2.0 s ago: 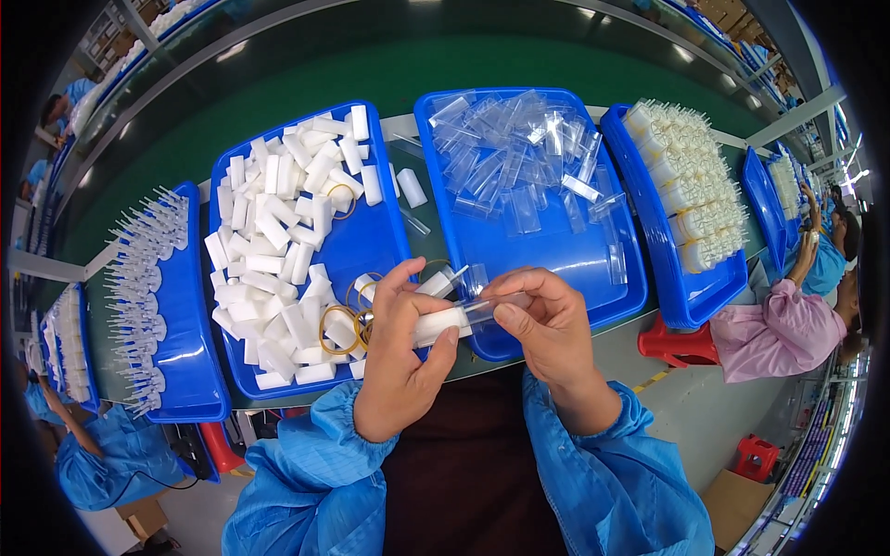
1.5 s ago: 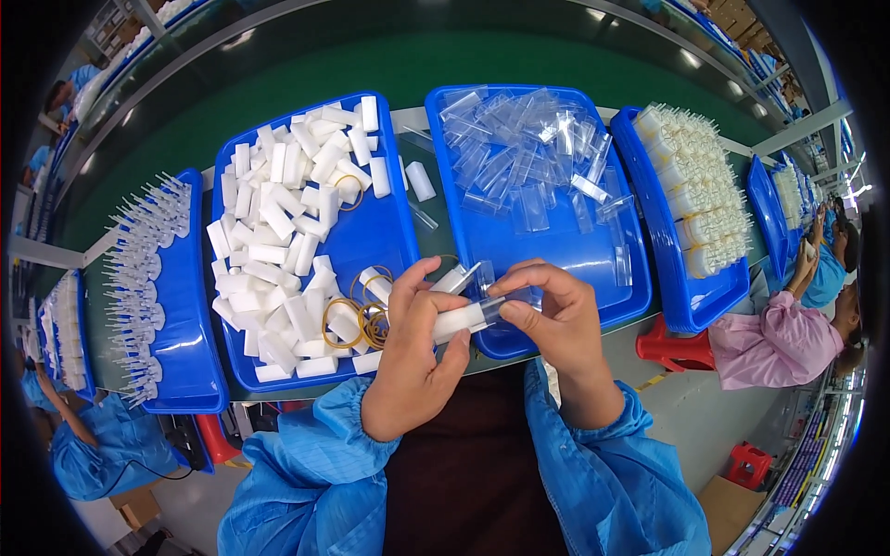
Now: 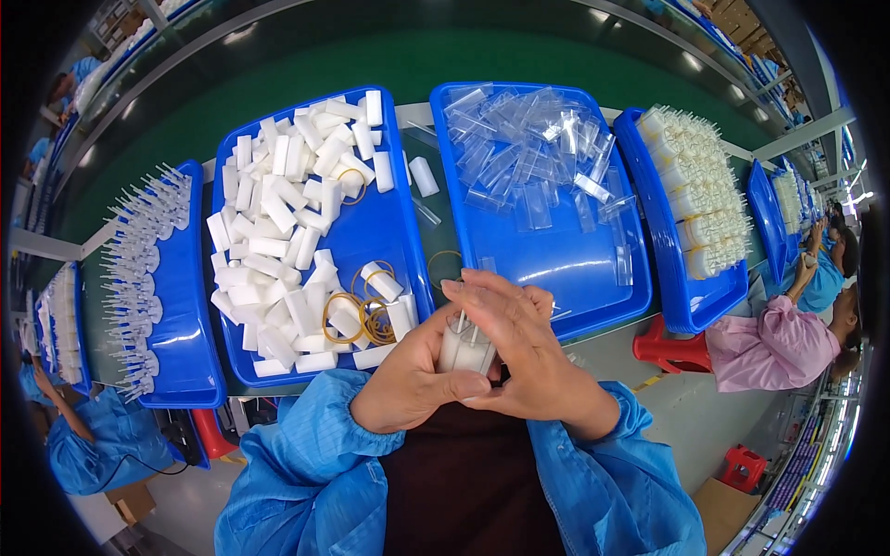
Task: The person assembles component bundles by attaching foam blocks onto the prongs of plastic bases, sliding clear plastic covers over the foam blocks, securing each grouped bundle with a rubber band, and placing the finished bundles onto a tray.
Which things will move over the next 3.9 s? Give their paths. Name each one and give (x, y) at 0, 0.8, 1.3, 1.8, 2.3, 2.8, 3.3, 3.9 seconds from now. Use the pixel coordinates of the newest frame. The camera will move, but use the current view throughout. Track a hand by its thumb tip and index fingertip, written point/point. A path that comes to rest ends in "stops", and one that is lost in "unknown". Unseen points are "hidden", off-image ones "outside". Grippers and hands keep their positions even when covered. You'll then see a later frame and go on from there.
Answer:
white foam bundle on pronged base: (467, 347) (451, 366) (487, 388) (492, 389) (494, 378) (503, 360) (500, 382) (496, 387)
left hand: (475, 370)/(487, 295) (477, 406)/(481, 366) (495, 424)/(503, 393) (501, 425)/(512, 392) (501, 402)/(500, 357) (501, 379)/(494, 332) (491, 392)/(486, 362) (484, 401)/(484, 370)
right hand: (461, 385)/(450, 300) (479, 375)/(461, 337) (510, 394)/(503, 362) (512, 395)/(510, 369) (528, 397)/(508, 338) (500, 384)/(500, 333) (519, 389)/(508, 366) (515, 394)/(527, 372)

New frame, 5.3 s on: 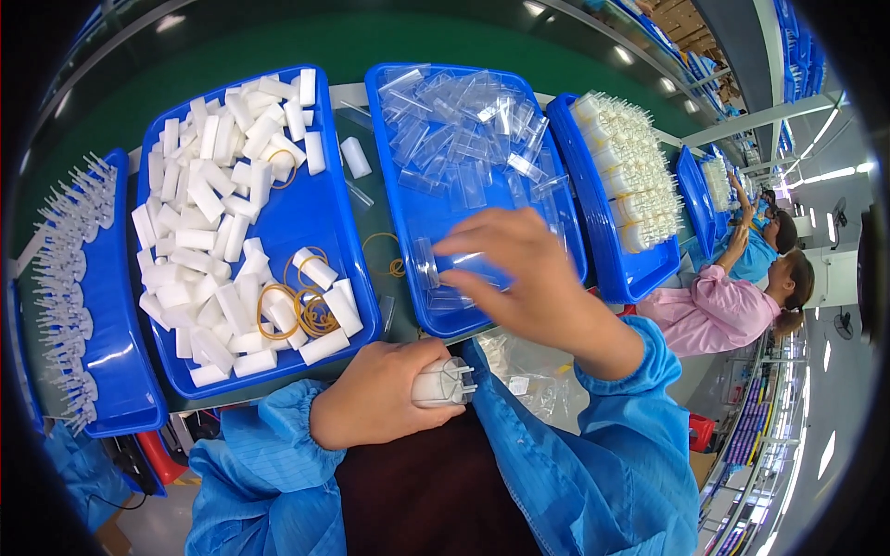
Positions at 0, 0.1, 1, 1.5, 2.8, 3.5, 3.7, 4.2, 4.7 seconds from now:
white foam bundle on pronged base: (442, 384) (433, 382) (367, 383) (412, 350) (430, 318) (421, 312) (428, 313) (444, 321) (442, 318)
yellow rubber band: (382, 254) (382, 254) hidden hidden (422, 315) (426, 318) (433, 319) (444, 323) (443, 320)
left hand: (451, 407)/(443, 373) (448, 406)/(439, 373) (409, 423)/(408, 389) (422, 360)/(392, 240) (443, 361)/(382, 229) (435, 350)/(386, 235) (433, 349)/(405, 245) (439, 345)/(444, 264) (439, 349)/(432, 260)
right hand: (456, 273)/(454, 262) (416, 267)/(411, 253) (426, 316)/(410, 291) (509, 411)/(454, 294) (429, 349)/(446, 303) (451, 341)/(450, 303) (451, 337)/(457, 304) (456, 337)/(466, 312) (456, 336)/(472, 314)

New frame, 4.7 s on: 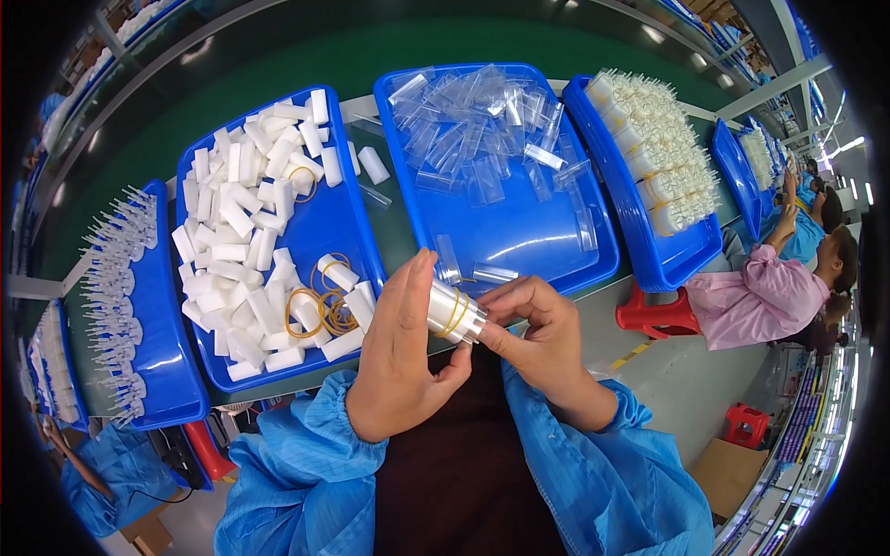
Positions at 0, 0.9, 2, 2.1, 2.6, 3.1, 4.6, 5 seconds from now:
white foam bundle on pronged base: (455, 313) (468, 330) (538, 340) (619, 313) (714, 265) (693, 278) (735, 290) (745, 227)
left hand: (457, 344)/(428, 255) (462, 361)/(425, 239) (480, 363)/(456, 263) (466, 362)/(477, 295) (481, 501)/(636, 484) (767, 388)/(797, 496) (766, 417)/(771, 516) (747, 385)/(747, 503)
right hand: (473, 330)/(489, 308) (465, 370)/(479, 271) (494, 364)/(506, 341) (562, 323)/(586, 307) (688, 244)/(702, 239) (650, 260)/(665, 251) (694, 263)/(709, 258) (742, 200)/(739, 198)

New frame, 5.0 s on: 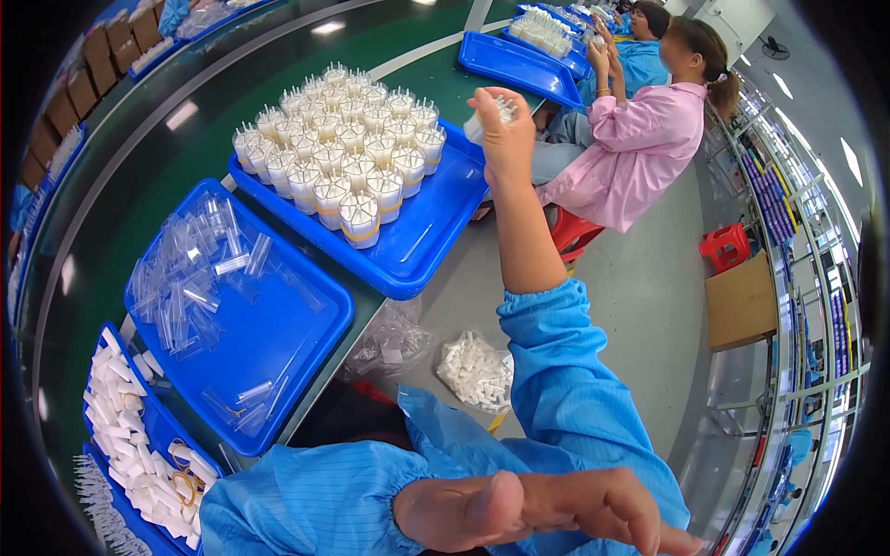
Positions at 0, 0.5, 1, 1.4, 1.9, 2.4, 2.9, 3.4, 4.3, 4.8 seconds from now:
white foam bundle on pronged base: (487, 121) (446, 138) stops
left hand: (457, 447)/outside (582, 520)/(612, 504) (574, 507)/(593, 489) (571, 484)/(580, 465) (518, 432)/(520, 378) (514, 458)/(504, 416) (452, 482)/(398, 415) (396, 524)/(369, 448) (274, 472)/(164, 370) (315, 415)/(304, 349)
right hand: (484, 91)/(488, 90) (434, 111)/(446, 107) (445, 116)/(452, 103) (448, 188)/(479, 135) (401, 348)/(397, 310) (395, 372)/(405, 354) (420, 477)/(354, 451) (349, 537)/(301, 515) (274, 503)/(218, 414) (298, 494)/(270, 433)

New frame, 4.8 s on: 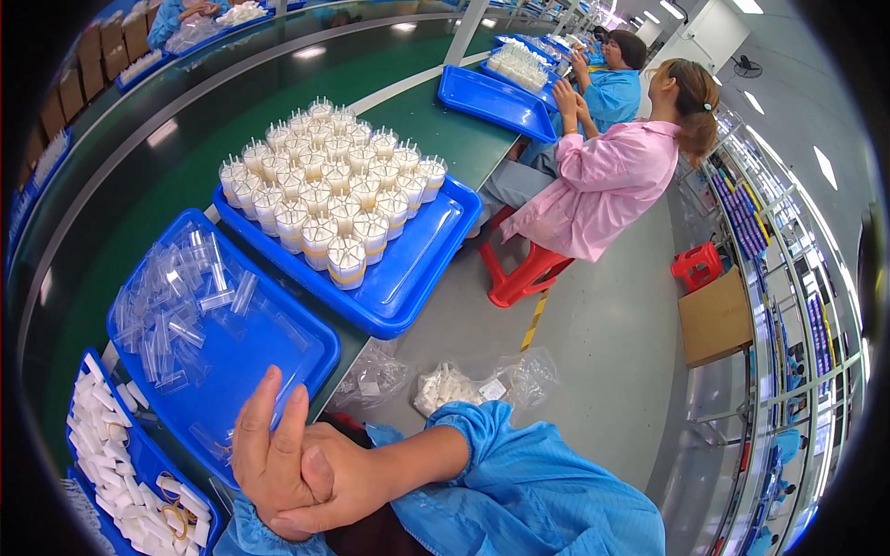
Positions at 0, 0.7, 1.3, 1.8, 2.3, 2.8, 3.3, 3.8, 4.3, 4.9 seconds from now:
plastic base with prongs: hidden hidden hidden hidden hidden hidden hidden outside (179, 550) (185, 544)
left hand: (310, 452)/(294, 389) (308, 446)/(287, 390) (325, 508)/(299, 471) (283, 544)/(284, 495) unknown
right hand: (296, 528)/(263, 470) (292, 524)/(257, 444) outside/(278, 534) outside (204, 478)/(191, 470) (132, 449)/(123, 440) (144, 455)/(141, 455) (142, 484)/(124, 487) (144, 445)/(135, 433) (148, 454)/(140, 445)

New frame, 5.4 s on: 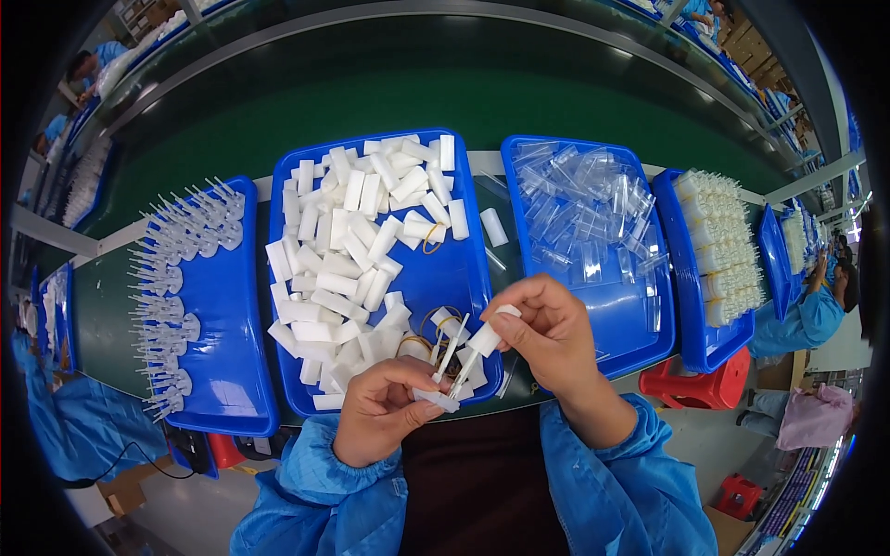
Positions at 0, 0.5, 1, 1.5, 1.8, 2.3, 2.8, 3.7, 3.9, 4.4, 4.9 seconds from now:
plastic base with prongs: (438, 393) (425, 401) (411, 407) (388, 437) (361, 423) (390, 417) (418, 416) (443, 429) (445, 428) (428, 425) (408, 433)
white foam block: (491, 334) (461, 385) (443, 393) (417, 416) (384, 399) (416, 393) (445, 396) (464, 418) (472, 417) (461, 415) (442, 412)
white foam block: hidden hidden hidden hidden hidden (421, 305) (451, 324) (484, 379) (468, 398) (444, 404) (427, 404)
left hand: (436, 411)/(432, 387) (427, 417)/(419, 389) (407, 417)/(400, 387) (385, 450)/(372, 425) (367, 443)/(347, 414) (382, 427)/(376, 407) (410, 430)/(410, 407) (434, 438)/(443, 429) (438, 434)/(446, 426) (427, 436)/(424, 414) (408, 444)/(400, 422)
right hand: (497, 319)/(492, 297) (463, 379)/(462, 365) (464, 391)/(456, 366) (440, 377)/(428, 356) (398, 293)/(384, 292) (442, 304)/(420, 295) (466, 329)/(448, 314) (495, 362)/(489, 351) (485, 387)/(480, 373) (464, 401)/(453, 382) (411, 260)/(400, 245)

